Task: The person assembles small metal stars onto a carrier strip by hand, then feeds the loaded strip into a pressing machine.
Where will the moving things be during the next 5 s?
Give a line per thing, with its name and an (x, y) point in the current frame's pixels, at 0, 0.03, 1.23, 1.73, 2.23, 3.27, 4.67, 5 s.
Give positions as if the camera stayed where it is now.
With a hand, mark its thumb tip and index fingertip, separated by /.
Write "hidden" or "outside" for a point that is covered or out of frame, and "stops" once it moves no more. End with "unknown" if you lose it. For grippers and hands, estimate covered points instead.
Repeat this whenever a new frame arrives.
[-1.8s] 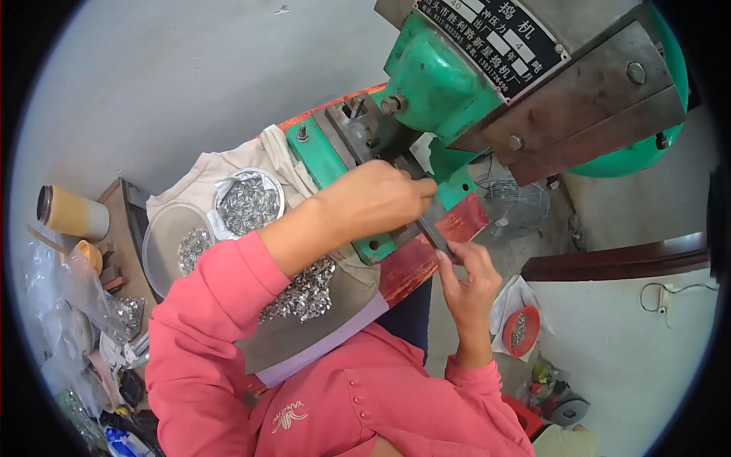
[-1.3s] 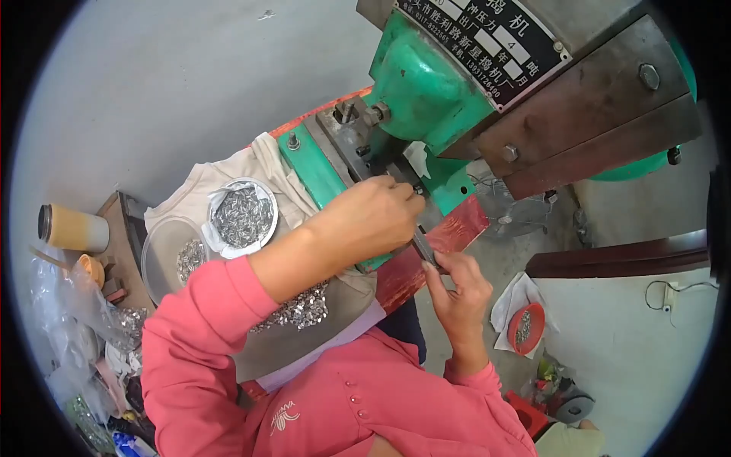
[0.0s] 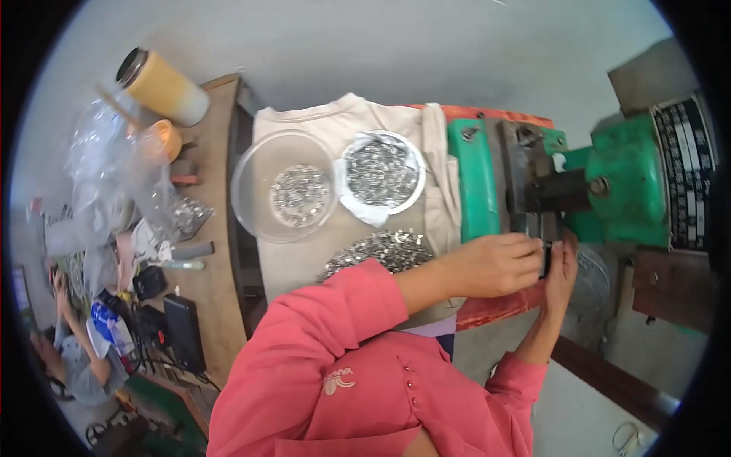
grooved metal carrier strip: (544, 258) (544, 257) (528, 249) (517, 244) (519, 235) (512, 208) hidden (516, 205)
flat dark metal cover strip: (547, 258) (547, 257) (533, 249) (521, 243) (523, 235) (515, 208) hidden (519, 205)
steel sliding press carriage: (535, 200) (535, 200) (524, 204) (518, 207) (521, 202) (516, 191) hidden (522, 188)
left hand: (513, 276)/(522, 266) (514, 277)/(523, 266) (508, 290)/(525, 226) (498, 277)/(511, 206) (500, 261)/(512, 198) (506, 230)/(506, 169) unknown
right hand: (550, 241)/(550, 229) (551, 242)/(550, 230) (644, 304)/(654, 304) unknown

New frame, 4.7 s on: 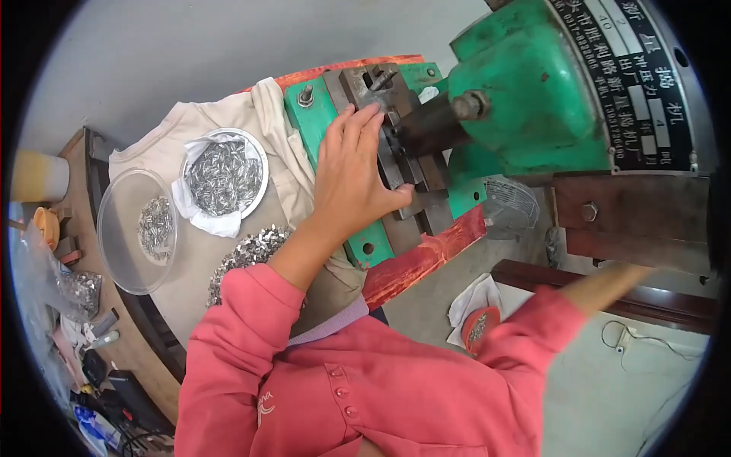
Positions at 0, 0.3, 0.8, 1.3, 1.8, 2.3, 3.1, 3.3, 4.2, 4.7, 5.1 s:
grooved metal carrier strip: hidden (378, 163) (389, 161) (399, 159) (391, 193) (388, 207) (394, 208) (394, 208) (394, 208) (400, 211) (429, 282)
flat dark metal cover strip: hidden (383, 162) (393, 160) (404, 158) (396, 191) (394, 205) (398, 206) (398, 206) (398, 206) (404, 209) (433, 279)
steel sliding press carriage: hidden (379, 142) (391, 140) (402, 138) (380, 157) (379, 166) (379, 158) stops
right hand: (699, 232)/(700, 232) (666, 207)/(669, 209) (685, 226)/(684, 227) (644, 200)/(644, 204) (687, 245)/(688, 243) (649, 232)/(660, 226) (425, 182)/(418, 194) (431, 179)/(424, 200) (420, 186)/(420, 204) (397, 247)/(424, 250) (440, 301)/(441, 312)

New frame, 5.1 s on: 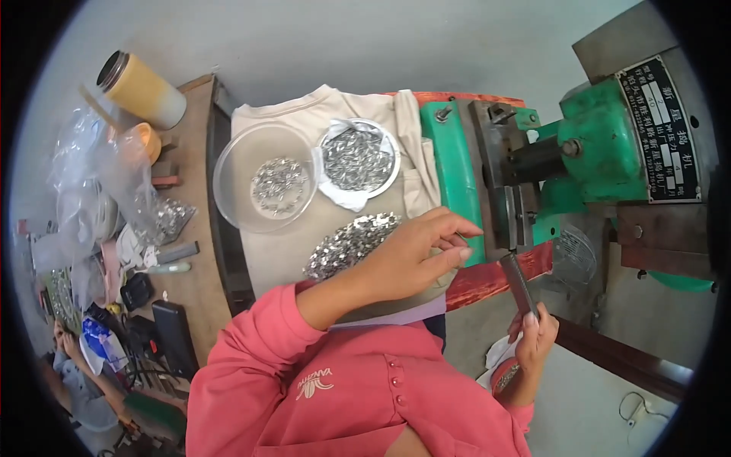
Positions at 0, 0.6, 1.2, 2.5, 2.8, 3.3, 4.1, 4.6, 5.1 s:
grooved metal carrier strip: (519, 288) (302, 167) (269, 159) (291, 189) (323, 227) (350, 258) (352, 275) stops
flat dark metal cover strip: (522, 286) (306, 157) (282, 140) (366, 149) (381, 185) (395, 232) (395, 247) (401, 242) (393, 242)
left hand: (464, 256)/(476, 234) (274, 162)/(306, 168) (245, 157)/(270, 159) (260, 173)/(280, 188) (289, 206)/(310, 224) (315, 237)/(335, 254) (328, 266)/(348, 277) (330, 279)/(340, 277) (327, 282)/(336, 277)
right hand: (520, 308)/(516, 320) (334, 146)/(360, 121) (323, 148)/(307, 113) (379, 168)/(378, 156) (389, 198)/(385, 186) (406, 240)/(393, 235) (382, 266)/(388, 271) (402, 255)/(409, 243) (404, 244)/(403, 224)

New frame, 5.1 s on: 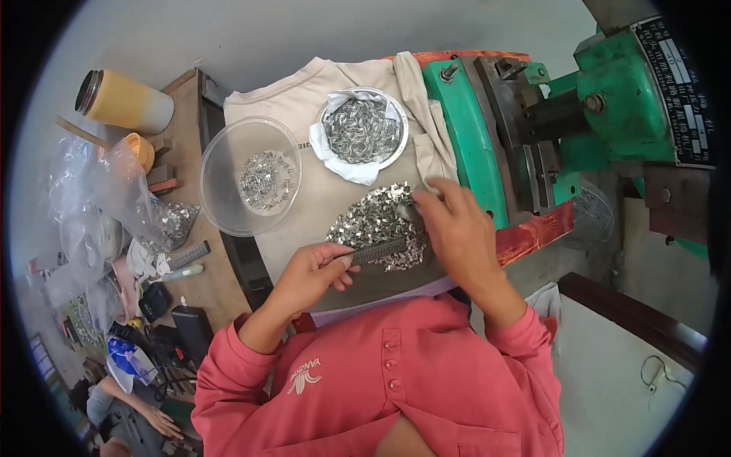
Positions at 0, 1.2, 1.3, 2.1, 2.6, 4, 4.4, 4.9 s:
grooved metal carrier strip: (372, 252) (382, 255) (381, 254) (378, 255) (377, 256) (419, 263) (546, 231) (532, 227)
flat dark metal cover strip: (411, 214) hidden hidden (426, 221) (397, 243) (423, 258) (549, 230) (535, 227)
clear plastic bowl of metal stars: (251, 176) (247, 175) (251, 173) (301, 145) stops
left hand: (347, 261)/(356, 255) (358, 261)/(368, 256) (359, 261)/(369, 257) (348, 251)/(362, 256) (338, 239)/(357, 252) (382, 270)/(396, 249) (524, 206)/(541, 196) (506, 223)/(533, 208)
right hand: (423, 214)/(419, 193) (298, 144)/(298, 119) (302, 141)/(298, 117) (444, 240)/(443, 221) (426, 253)/(420, 235) (448, 270)/(452, 250) (540, 249)/(556, 244) (524, 247)/(539, 244)

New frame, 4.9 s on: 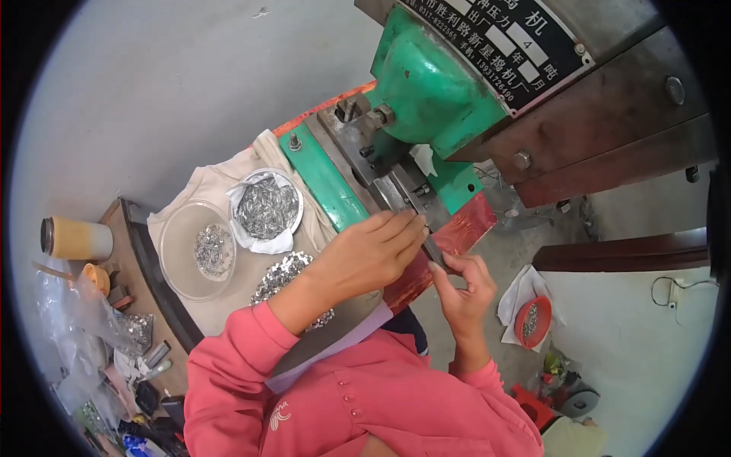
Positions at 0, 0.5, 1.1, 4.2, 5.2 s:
grooved metal carrier strip: (429, 246) (406, 211) (408, 212) hidden (398, 208)
flat dark metal cover strip: (433, 244) (410, 209) (412, 209) hidden (402, 205)
left hand: (396, 255)/(419, 229) (386, 242)/(401, 212) (395, 248)/(396, 207) unknown
right hand: (432, 266)/(445, 258) (435, 225)/(437, 209) (418, 187)/(419, 186) (619, 144)/(623, 135) (663, 155)/(665, 149)

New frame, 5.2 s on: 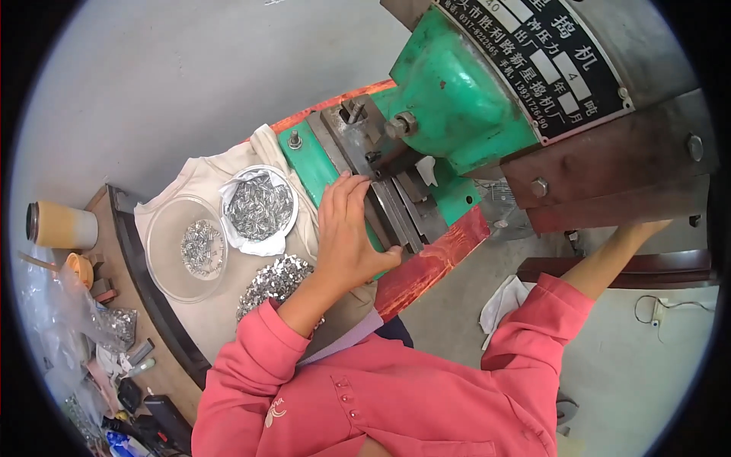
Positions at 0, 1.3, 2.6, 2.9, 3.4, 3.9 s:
grooved metal carrier strip: (395, 216) (396, 217) (267, 248) (214, 257) (199, 223) (192, 233)
flat dark metal cover strip: (400, 214) (400, 215) (264, 243) (213, 250) (242, 171) (215, 169)
steel sliding press carriage: (382, 179) (227, 209) stops
left hand: (389, 245)/(367, 181) (387, 250)/(369, 177) (242, 238)/(265, 251) (200, 233)/(225, 241) (172, 222)/(191, 227) (165, 229)/(184, 241)
right hand: (659, 181)/(661, 175) (418, 183)/(418, 203) (294, 227)/(296, 194) (242, 247)/(216, 235) (258, 190)/(260, 162) (230, 172)/(227, 162)

